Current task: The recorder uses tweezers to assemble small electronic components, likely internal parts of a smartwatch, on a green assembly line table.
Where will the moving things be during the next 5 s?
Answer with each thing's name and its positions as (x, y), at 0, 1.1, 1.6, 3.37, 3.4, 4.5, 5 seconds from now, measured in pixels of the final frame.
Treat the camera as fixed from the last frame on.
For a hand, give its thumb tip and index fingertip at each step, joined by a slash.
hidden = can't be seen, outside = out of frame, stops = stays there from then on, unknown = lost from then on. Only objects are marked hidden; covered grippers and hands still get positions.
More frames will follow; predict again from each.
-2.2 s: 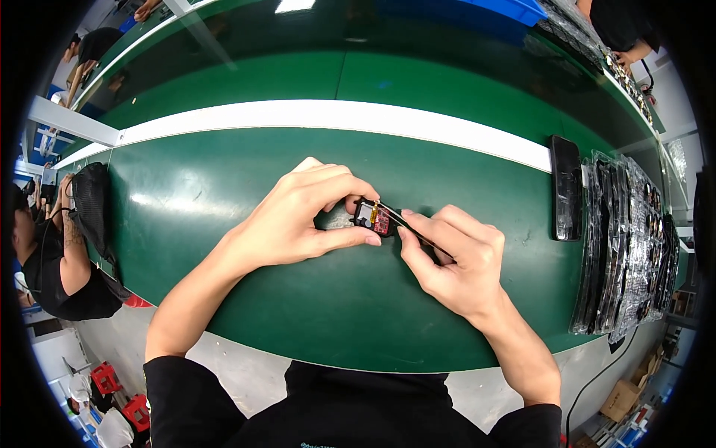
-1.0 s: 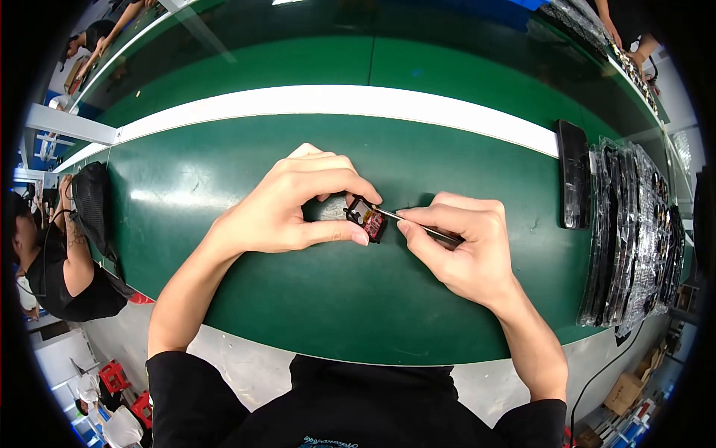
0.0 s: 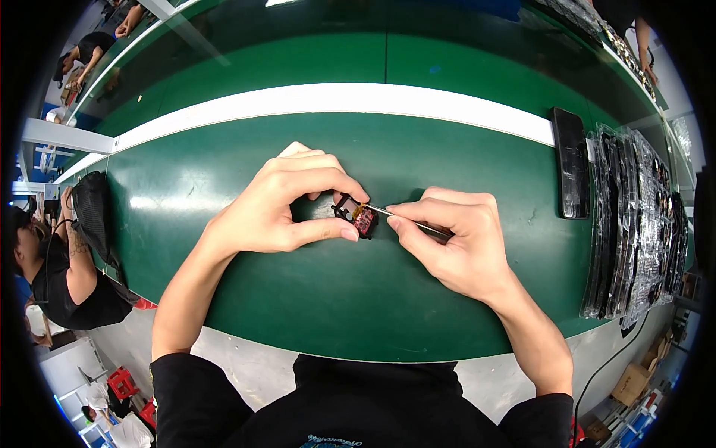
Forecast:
metal tweezers: (409, 222) (419, 209) (429, 211) (422, 208) stops
black smartwatch case with red circuit board: (357, 216) (359, 212) (376, 210) (406, 216) (407, 216) (413, 220) (410, 215)
left hand: (349, 242)/(355, 203) (355, 237)/(367, 194) (374, 241)/(376, 200) (470, 445)/(500, 431) (470, 444)/(501, 430) (485, 443)/(513, 428) (477, 439)/(506, 423)
right hand: (398, 221)/(389, 211) (408, 212)/(406, 195) (415, 217)/(420, 210) (397, 228)/(400, 198) stops

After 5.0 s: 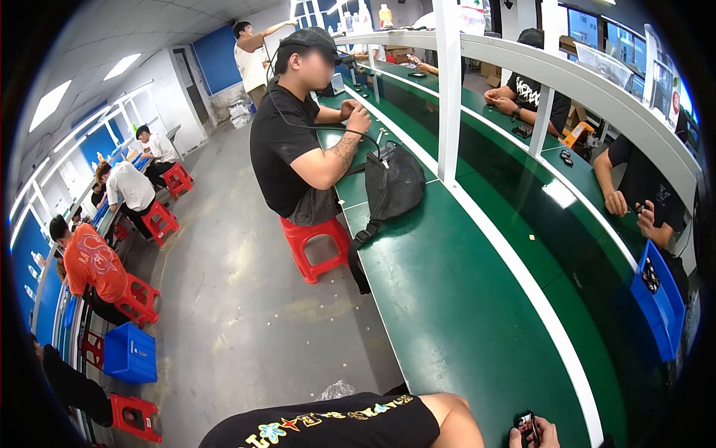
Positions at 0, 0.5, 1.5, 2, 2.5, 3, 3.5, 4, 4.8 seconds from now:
metal tweezers: (536, 431) (535, 431) (536, 436) (521, 425) outside hidden outside (568, 424) (567, 424)
black smartwatch case with red circuit board: (528, 429) (526, 427) (526, 429) (517, 414) outside hidden hidden hidden hidden
right hand: (517, 429)/(534, 420) (519, 430)/(535, 420) (516, 432)/(534, 422) (505, 424)/(528, 411) outside unknown

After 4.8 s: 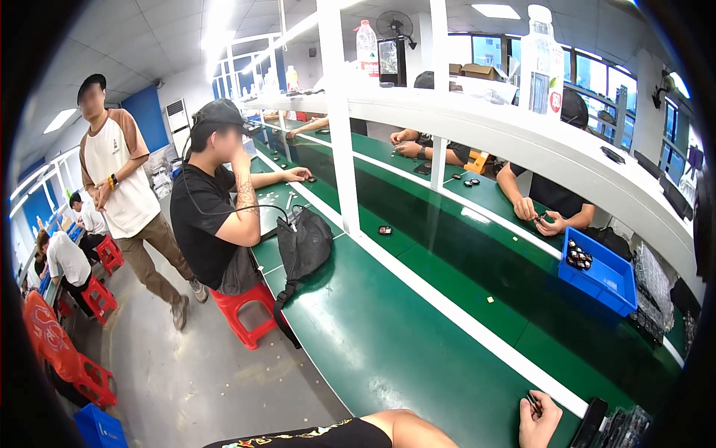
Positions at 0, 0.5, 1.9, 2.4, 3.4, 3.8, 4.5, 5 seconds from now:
metal tweezers: (535, 405) hidden (525, 384) (524, 385) (504, 422) (498, 422) stops
black smartwatch case with red circuit board: (385, 230) (385, 230) hidden hidden (491, 400) (490, 402) (492, 400) (486, 402)
left hand: outside outside (466, 285)/(473, 276) (475, 399)/(491, 392) (463, 419)/(486, 400) (464, 421)/(485, 401) (473, 418)/(479, 398) (461, 419)/(480, 401)
right hand: (526, 399)/(533, 392) (526, 396)/(533, 390) (522, 388)/(526, 386) (521, 389)/(525, 386) (498, 419)/(498, 414) (492, 418)/(493, 413) stops

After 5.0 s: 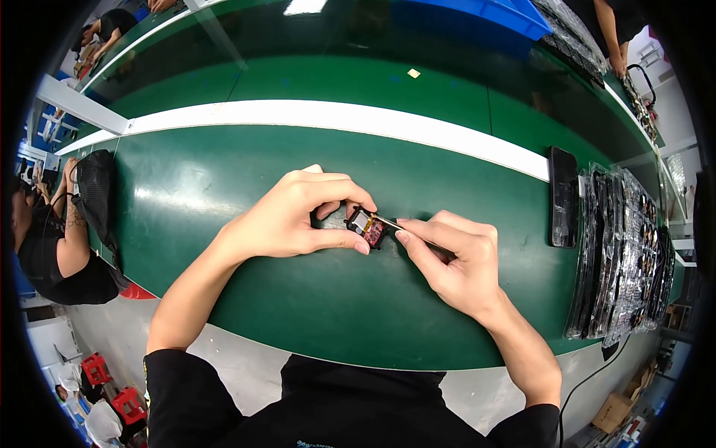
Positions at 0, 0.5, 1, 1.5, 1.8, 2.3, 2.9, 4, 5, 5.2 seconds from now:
metal tweezers: (412, 234) (414, 238) (411, 240) (413, 239) (412, 240) (413, 244) (421, 236) (399, 244) (408, 245) (415, 222)
black smartwatch case with red circuit board: (367, 227) (365, 229) (365, 230) (365, 228) (365, 228) (362, 230) (365, 238) (379, 232) (398, 239) (402, 215)
left hand: (360, 256)/(369, 214) (356, 258)/(367, 215) (359, 257)/(367, 217) (360, 255)/(367, 217) (359, 257)/(366, 218) (362, 254)/(364, 223) (365, 264)/(372, 224) (369, 249)/(385, 203) (376, 259)/(391, 201) (361, 249)/(380, 176)
right hand: (404, 236)/(401, 224) (406, 238)/(400, 227) (405, 241)/(400, 229) (404, 240)/(401, 226) (405, 241)/(398, 228) (401, 244)/(398, 232) (408, 241)/(411, 224) (380, 260)/(390, 218) (388, 251)/(399, 217) (398, 234)/(413, 198)

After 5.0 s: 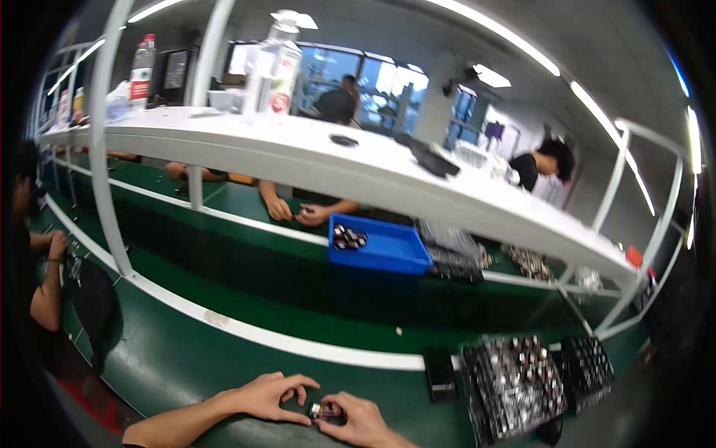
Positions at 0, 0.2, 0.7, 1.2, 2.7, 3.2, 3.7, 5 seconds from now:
metal tweezers: (329, 416) (331, 402) (468, 370) (536, 386) (328, 388) (326, 394) (326, 394) hidden
black smartwatch case with red circuit board: (322, 412) (323, 398) (460, 365) (532, 386) hidden hidden hidden hidden
left hand: (309, 421)/(315, 390) (298, 418)/(307, 377) (287, 418)/(296, 388) (293, 416)/(298, 398) outside outside outside outside
right hand: (316, 419)/(321, 400) (321, 409)/(329, 389) (449, 378)/(469, 358) (526, 385)/(540, 381) (322, 391)/(324, 380) stops

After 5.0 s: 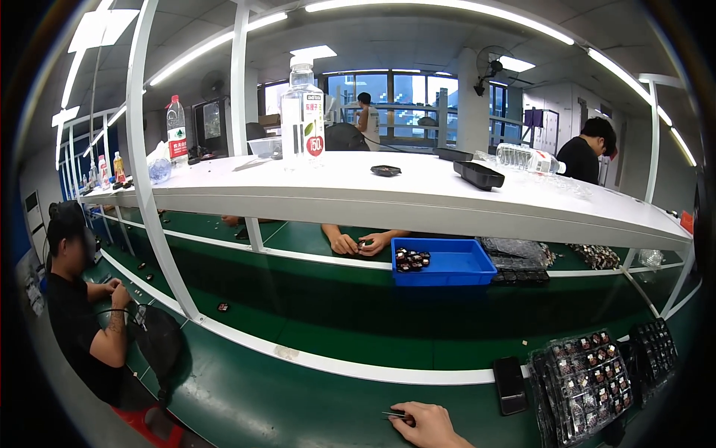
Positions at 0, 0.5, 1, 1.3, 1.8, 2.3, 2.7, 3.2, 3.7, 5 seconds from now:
left hand: outside outside outside outside (452, 435)/outside outside outside outside outside (305, 430)/(334, 434)

